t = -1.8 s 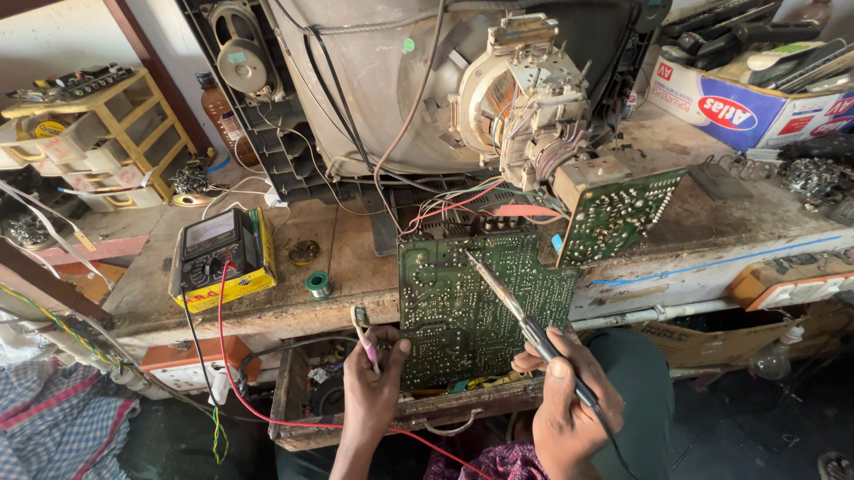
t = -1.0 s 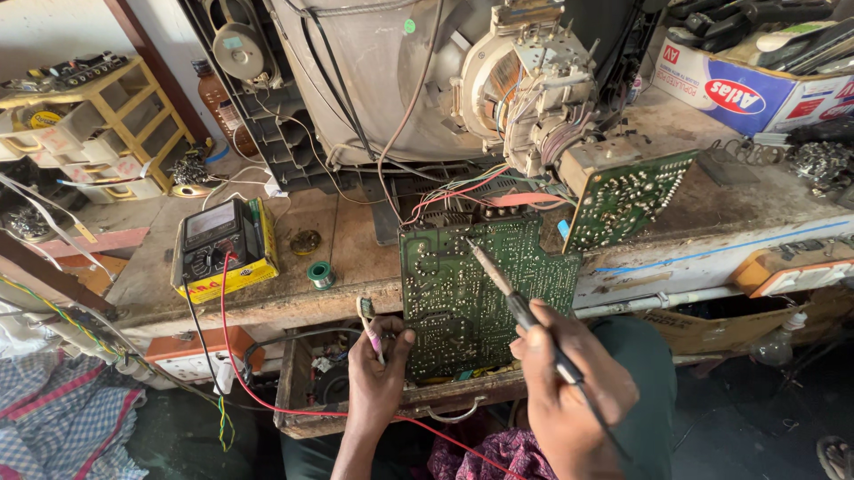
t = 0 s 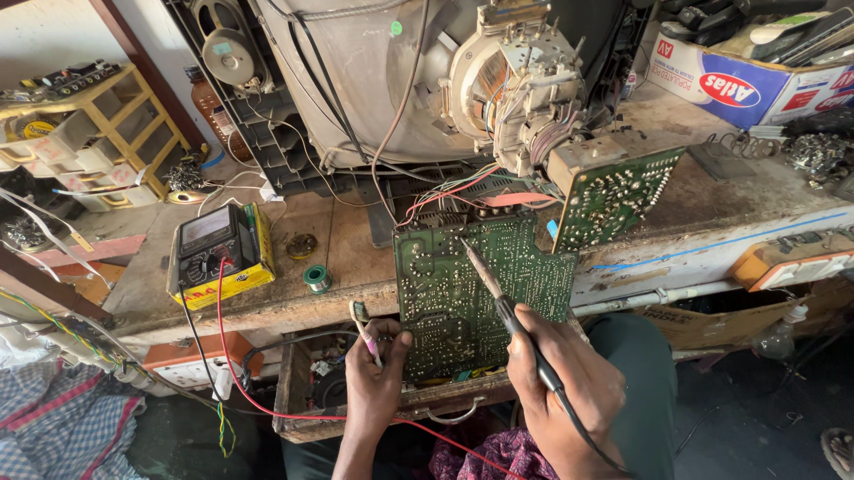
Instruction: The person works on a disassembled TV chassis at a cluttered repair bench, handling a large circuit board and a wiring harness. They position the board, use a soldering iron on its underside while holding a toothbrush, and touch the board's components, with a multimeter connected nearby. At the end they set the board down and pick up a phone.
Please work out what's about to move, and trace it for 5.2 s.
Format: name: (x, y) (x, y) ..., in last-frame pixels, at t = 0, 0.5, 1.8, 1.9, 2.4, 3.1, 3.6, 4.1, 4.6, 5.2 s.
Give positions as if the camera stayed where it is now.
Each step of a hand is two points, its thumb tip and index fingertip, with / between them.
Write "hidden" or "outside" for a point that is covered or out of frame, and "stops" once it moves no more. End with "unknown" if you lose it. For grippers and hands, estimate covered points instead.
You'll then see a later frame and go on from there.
large green circuit board: (478, 299) (478, 297) (476, 297) (477, 297) (470, 302) (482, 293) (481, 298) (495, 324) (456, 306) (461, 307)
black-handled soldering iron: (511, 317) (529, 332) (543, 317) (559, 318) outside (818, 168) (806, 166) (806, 166) hidden hidden
pink and white toothbrush: (368, 339) (367, 336) (366, 338) (364, 338) (335, 289) (363, 251) (362, 263) (337, 465) (316, 472) (356, 449)
metal tweezers: hidden hidden hidden hidden hidden hidden hidden (626, 316) (599, 306) (574, 296)
left hand: (407, 334)/(402, 336) (407, 331)/(402, 333) (406, 334)/(400, 336) (405, 336)/(399, 335) (382, 296)/(373, 280) (398, 273)/(389, 247) (399, 283)/(389, 258) (379, 395)/(378, 376) (328, 371)/(330, 362) (370, 374)/(365, 370)
right hand: (519, 330)/(526, 309) (525, 338)/(533, 310) (538, 331)/(543, 308) (573, 330)/(570, 308) outside (823, 166)/(801, 181) (591, 264)/(581, 294) (650, 304)/(622, 308) (597, 283)/(579, 261) (562, 336)/(554, 309)

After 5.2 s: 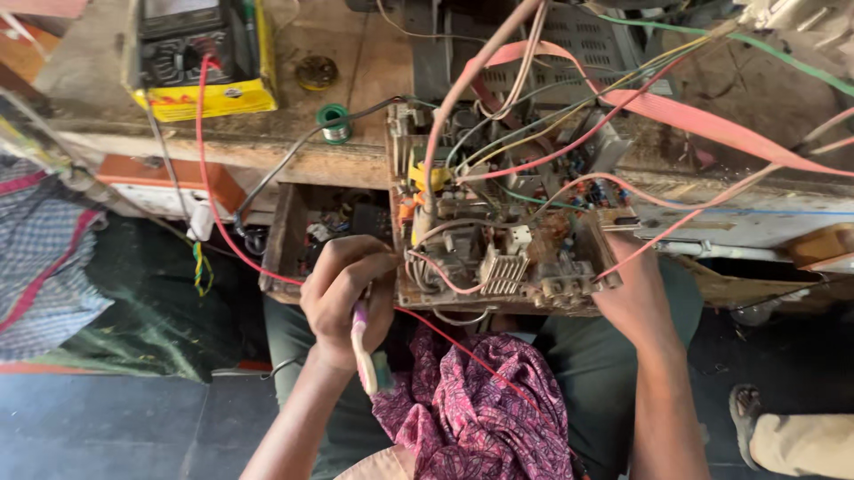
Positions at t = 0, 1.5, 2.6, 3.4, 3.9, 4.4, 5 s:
pink and white toothbrush: (360, 333) (431, 327) (396, 286) (398, 274) stops
metal tweezers: (619, 225) (586, 390) (569, 325) (544, 322) (565, 335) (567, 322) (569, 316)
left hand: (387, 257)/(386, 253) (484, 326)/(503, 312) (475, 277)/(500, 267) (477, 266)/(499, 256) stops
right hand: (588, 263)/(590, 234) (556, 353)/(564, 341) (537, 293)/(543, 277) (527, 279)/(528, 270) (550, 298)/(554, 286) (542, 290)/(548, 272) (542, 282)/(545, 265)

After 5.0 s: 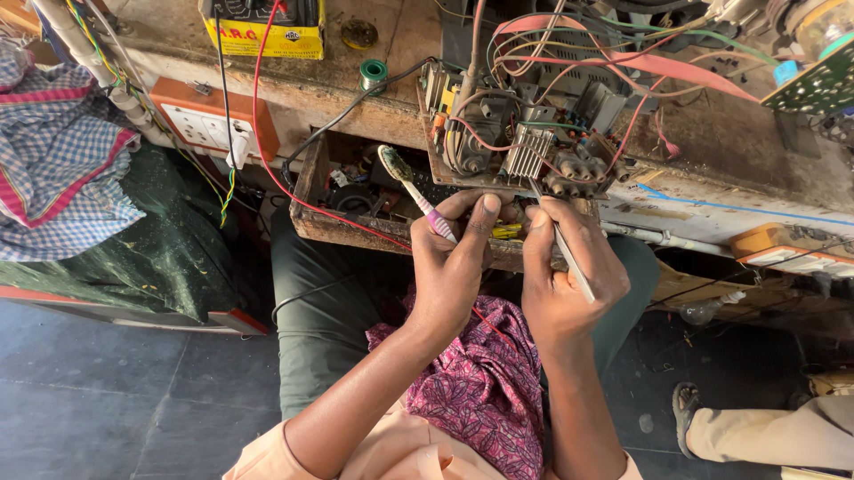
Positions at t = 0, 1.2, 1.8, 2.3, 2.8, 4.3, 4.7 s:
pink and white toothbrush: (422, 201) (424, 213) (420, 249) (427, 254) (436, 280) (314, 209) (345, 25)
metal tweezers: (562, 240) (574, 266) (575, 296) (575, 300) (550, 304) (578, 313) (585, 259)
tiny dark electronic component: hidden hidden (505, 256) (504, 268) (509, 288) hidden hidden
left hand: (490, 199)/(506, 198) (488, 207)/(504, 212) (480, 256)/(494, 250) (501, 276)/(504, 263) (506, 291)/(515, 272) (383, 199)/(381, 198) (334, 68)/(329, 52)
right hand: (543, 214)/(548, 197) (554, 236)/(559, 219) (557, 283)/(554, 270) (558, 293)/(554, 279) (520, 290)/(528, 277) (553, 309)/(550, 291) (576, 252)/(578, 243)

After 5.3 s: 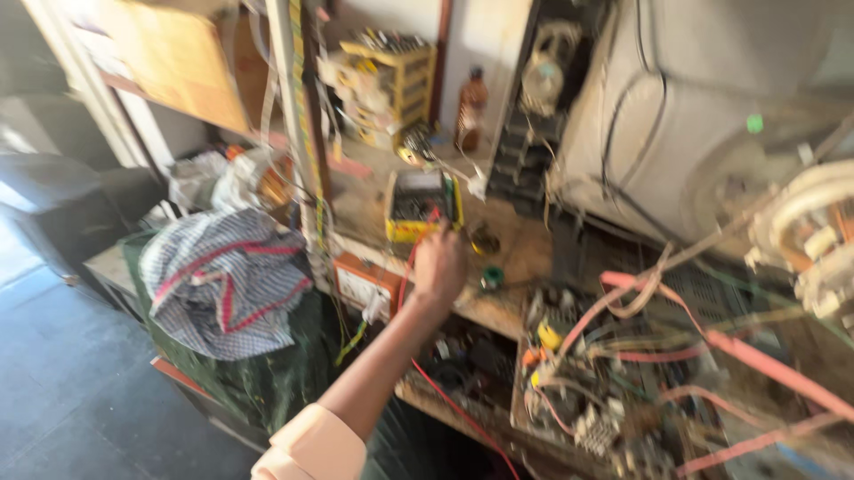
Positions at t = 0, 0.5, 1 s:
left hand: (453, 251)/(455, 246) (465, 258)/(464, 252) (474, 458)/(474, 456)

